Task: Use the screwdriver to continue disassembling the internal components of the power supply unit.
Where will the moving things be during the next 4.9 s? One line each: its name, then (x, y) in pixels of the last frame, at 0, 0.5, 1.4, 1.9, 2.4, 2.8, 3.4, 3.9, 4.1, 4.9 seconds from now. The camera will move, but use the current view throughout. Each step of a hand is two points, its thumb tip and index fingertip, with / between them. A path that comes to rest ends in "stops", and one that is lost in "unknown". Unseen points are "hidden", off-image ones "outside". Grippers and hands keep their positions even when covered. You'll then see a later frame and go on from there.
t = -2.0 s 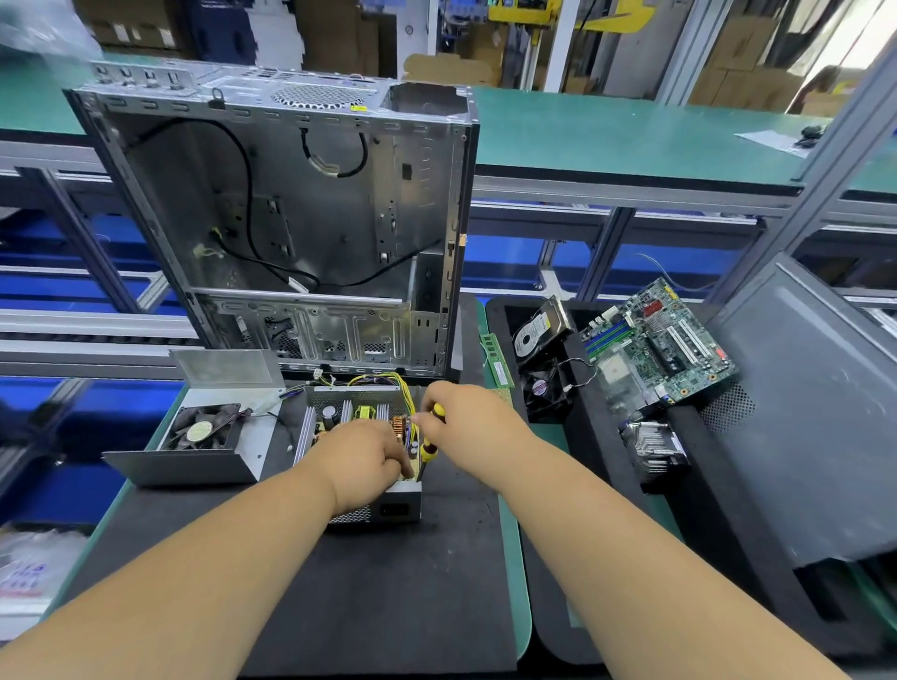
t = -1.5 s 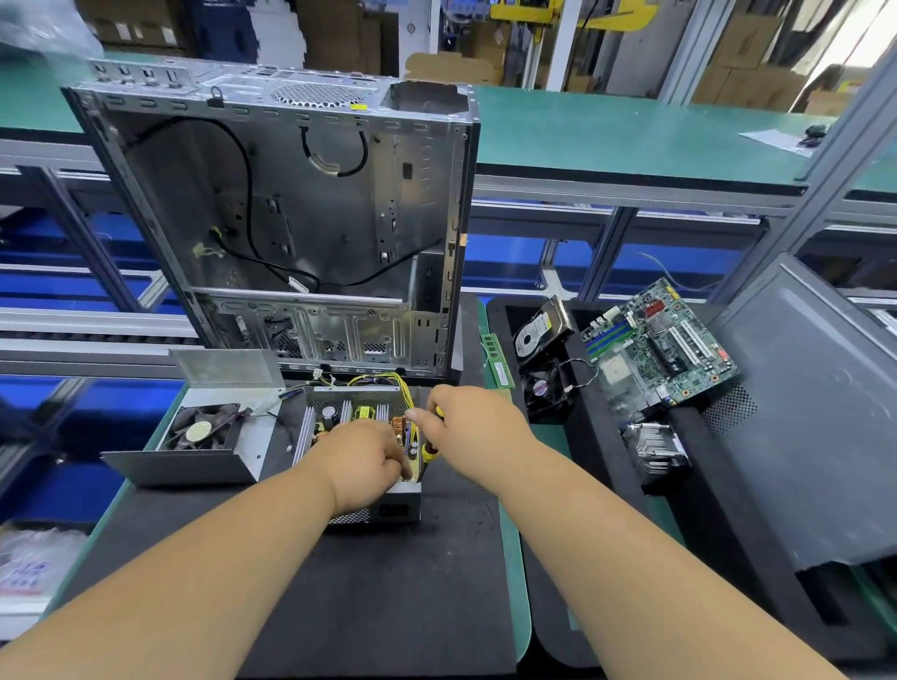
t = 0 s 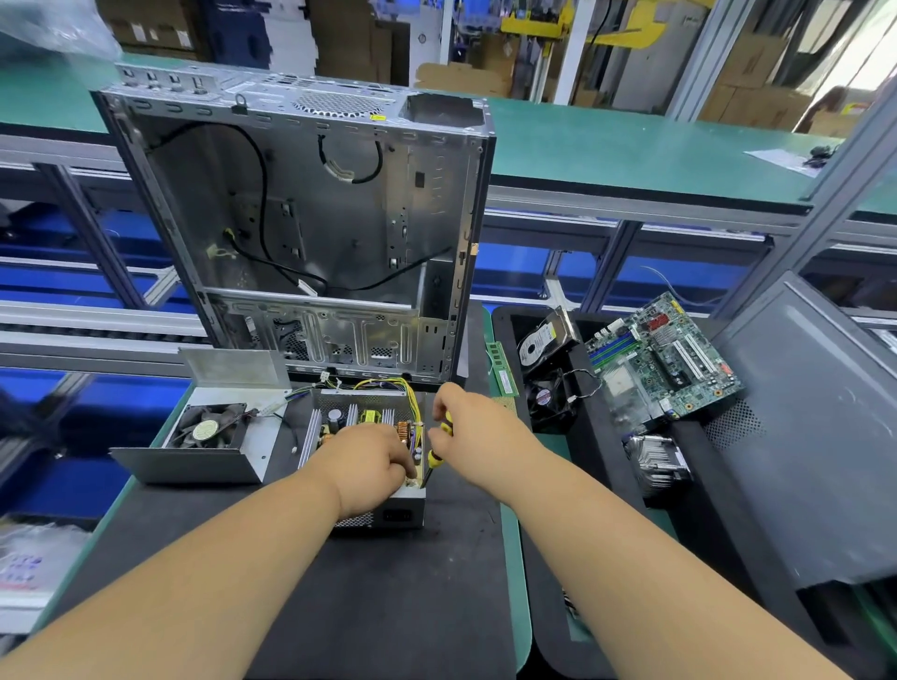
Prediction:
left hand: (393, 467)/(415, 476) (393, 467)/(415, 479) (399, 468)/(426, 458) (427, 485)/(430, 481) (407, 469)/(418, 470) (412, 468)/(427, 481) (415, 463)/(435, 474) (416, 452)/(438, 457) (421, 461)/(436, 466) (415, 477)/(429, 486)
right hand: (431, 424)/(439, 418) (432, 423)/(444, 417) (419, 417)/(446, 429) (450, 430)/(445, 418) (426, 420)/(434, 407) (423, 417)/(439, 417) (432, 432)/(435, 413) (430, 427)/(442, 413) (434, 434)/(442, 421) (457, 448)/(443, 439)

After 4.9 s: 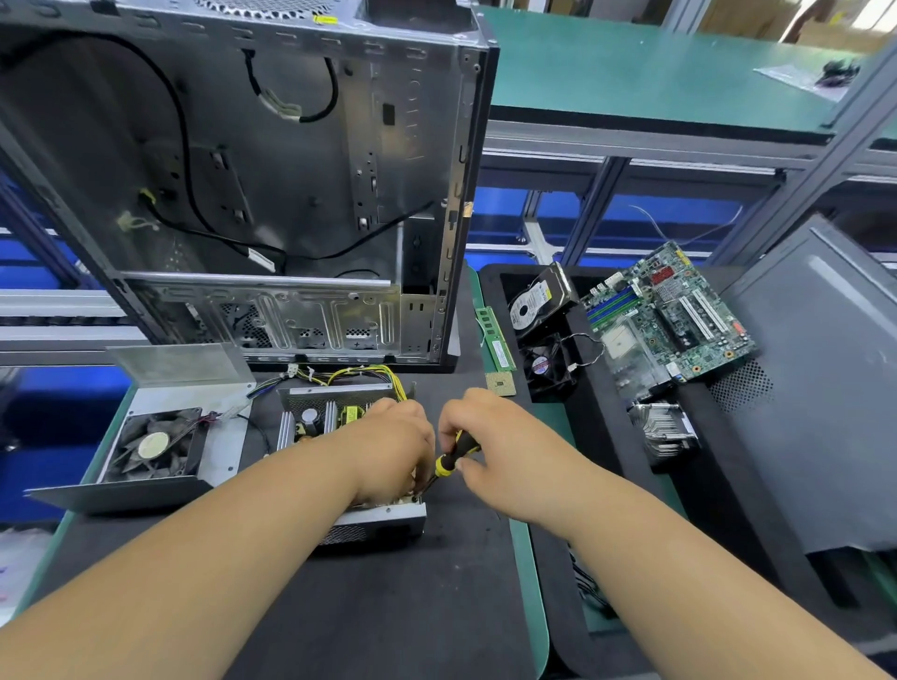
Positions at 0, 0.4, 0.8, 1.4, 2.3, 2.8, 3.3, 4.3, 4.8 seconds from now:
yellow and black screwdriver: (447, 461) (463, 452) (487, 439) (489, 444) (470, 447) (463, 455) (441, 457) stops
left hand: (410, 479)/(427, 488) (409, 470)/(430, 484) (420, 493)/(418, 480) (418, 488)/(420, 482) (401, 463)/(417, 470) (406, 478)/(409, 490) (406, 479)/(408, 488) (395, 479)/(412, 480) (397, 478)/(419, 478)
right hand: (460, 455)/(444, 449) (478, 444)/(468, 437) (503, 434)/(498, 423) (503, 440)/(495, 429) (464, 438)/(477, 438) (454, 449)/(465, 445) (419, 438)/(426, 423) stops

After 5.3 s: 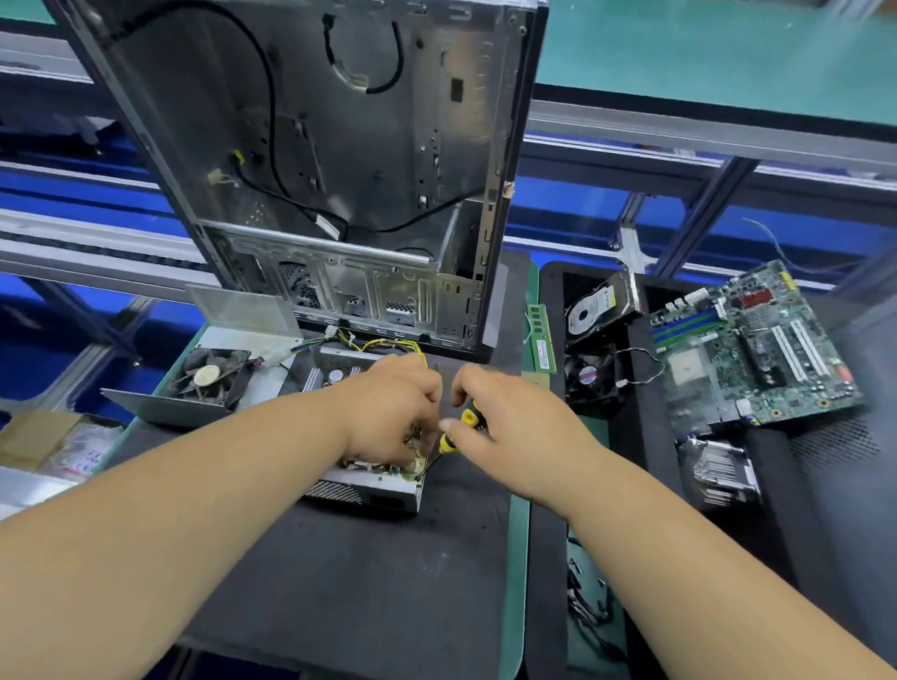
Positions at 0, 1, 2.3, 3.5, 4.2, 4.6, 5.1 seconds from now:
yellow and black screwdriver: (450, 440) (474, 453) (592, 409) (277, 415) (264, 427) stops
left hand: (423, 463)/(433, 443) (425, 475)/(427, 461) (488, 417)/(495, 416) (270, 458)/(262, 462) (288, 464)/(295, 454) (297, 468)/(295, 458) (297, 469)/(296, 459)
right hand: (443, 416)/(456, 403) (492, 451)/(488, 435) (601, 400)/(617, 396) (277, 390)/(302, 390) (265, 409)/(281, 408) (267, 420)/(265, 411) (271, 413)/(255, 406)

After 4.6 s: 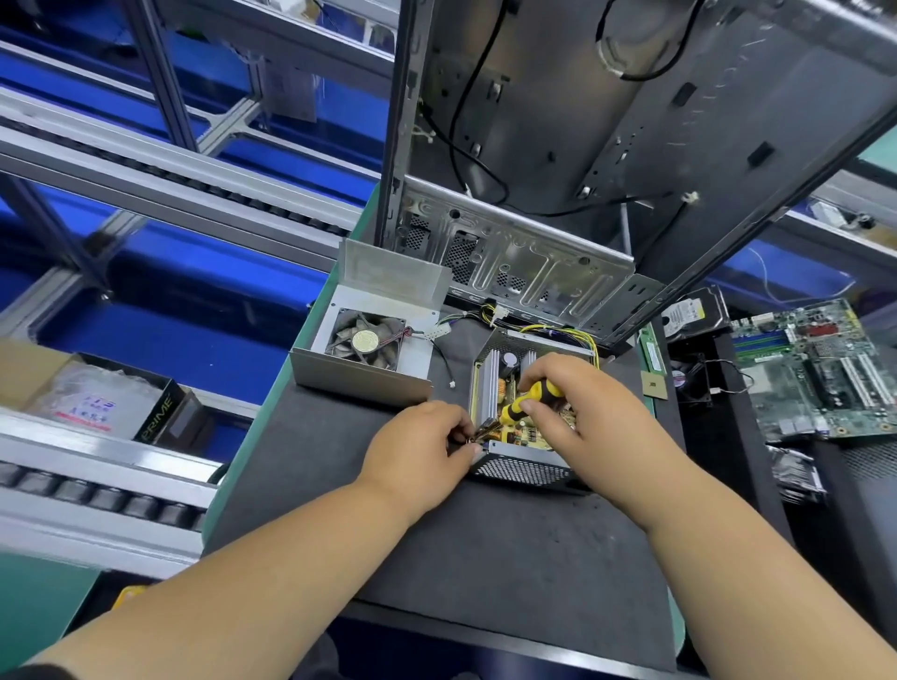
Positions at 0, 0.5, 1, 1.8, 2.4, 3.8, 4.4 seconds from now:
right hand: (521, 404)/(519, 395) (519, 396)/(507, 389) (514, 391)/(518, 369) (528, 391)/(522, 376) (519, 378)/(532, 377) (525, 391)/(519, 365) (532, 397)/(521, 367)

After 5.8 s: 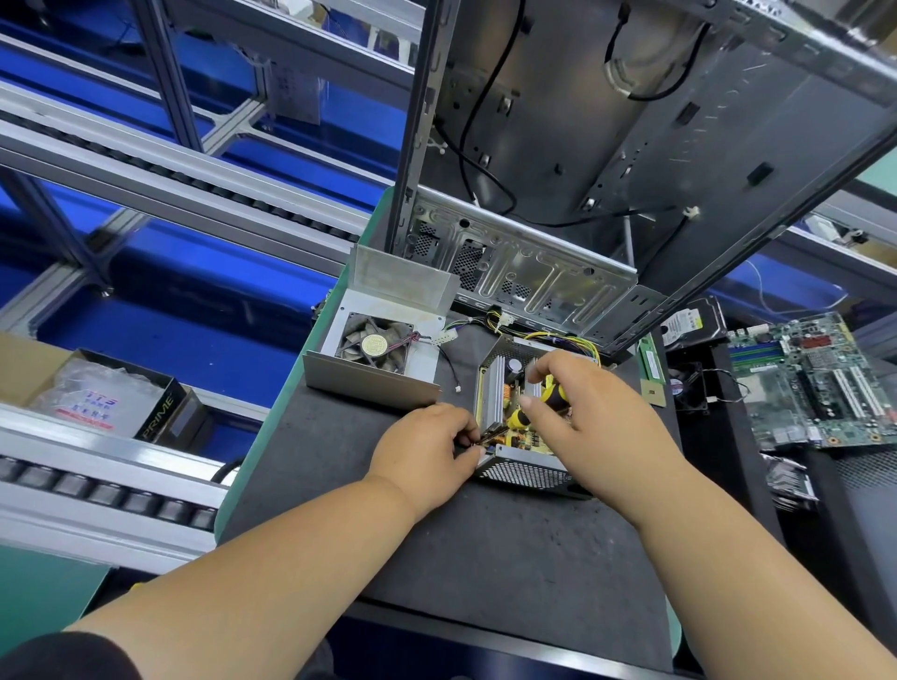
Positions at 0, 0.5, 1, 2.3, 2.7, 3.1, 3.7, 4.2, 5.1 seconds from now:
yellow and black screwdriver: (521, 415) (522, 418) (526, 413) (524, 417) (524, 416) (527, 417) (527, 419) (536, 416) (702, 352)
open power supply unit with circuit board: (537, 418) (538, 418) (537, 417) (537, 417) (538, 418) (535, 416) (529, 414) (527, 416) (563, 419)
left hand: (477, 450)/(476, 443) (477, 450)/(476, 444) (480, 446)/(476, 439) (481, 448)/(477, 441) (480, 447)/(476, 441) (477, 449)/(476, 442) (474, 450)/(476, 445) (475, 448)/(477, 440) (580, 372)/(597, 374)
right hand: (523, 395)/(528, 384) (540, 421)/(517, 382) (532, 402)/(523, 372) (524, 390)/(537, 364) (535, 401)/(535, 363) (539, 417)/(523, 374) (526, 401)/(528, 385) (535, 404)/(533, 380) (708, 391)/(717, 376)

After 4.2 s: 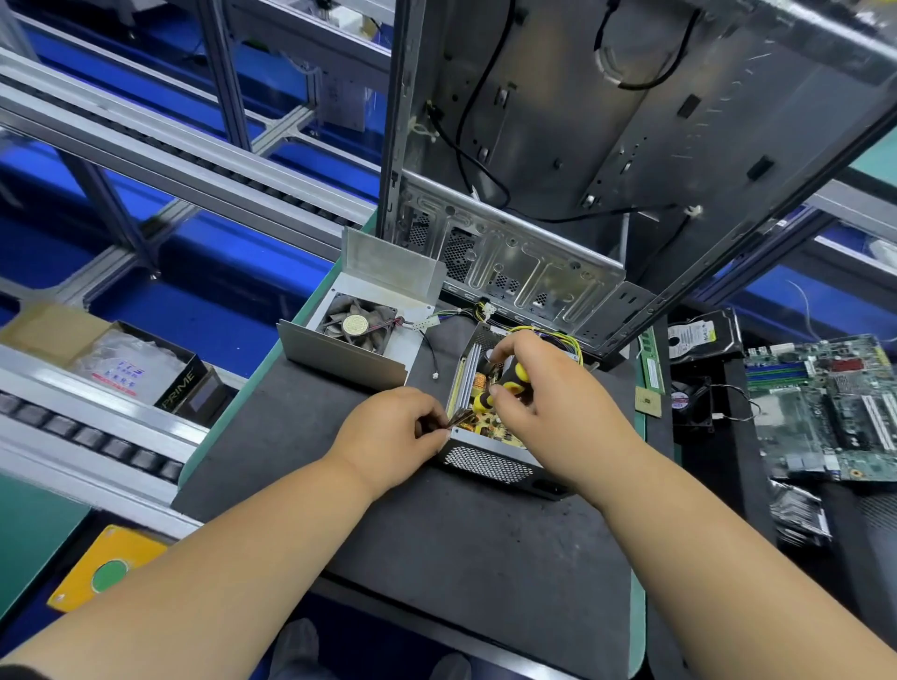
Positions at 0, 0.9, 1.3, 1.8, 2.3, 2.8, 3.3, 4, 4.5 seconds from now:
yellow and black screwdriver: (491, 398) (677, 349) (799, 432) (804, 445) (762, 426) (630, 464) (655, 457) (640, 471) (561, 533)
open power supply unit with circuit board: (507, 411) (531, 411) (531, 411) (531, 411) (524, 417) (518, 420) (523, 469) (543, 509) (524, 493)
left hand: (443, 433)/(445, 426) (541, 359)/(556, 360) (657, 426)/(664, 425) (615, 426)/(614, 419) (530, 341)/(530, 314) (484, 359)/(490, 333) (457, 410)/(467, 412) (450, 542)/(479, 500) (445, 528)/(445, 493)
right hand: (491, 387)/(490, 362) (682, 391)/(690, 375) (767, 461)/(755, 438) (794, 484)/(762, 453) (729, 449)/(728, 449) (594, 467)/(596, 482) (615, 463)/(634, 480) (645, 492)/(652, 473) (551, 535)/(571, 532)

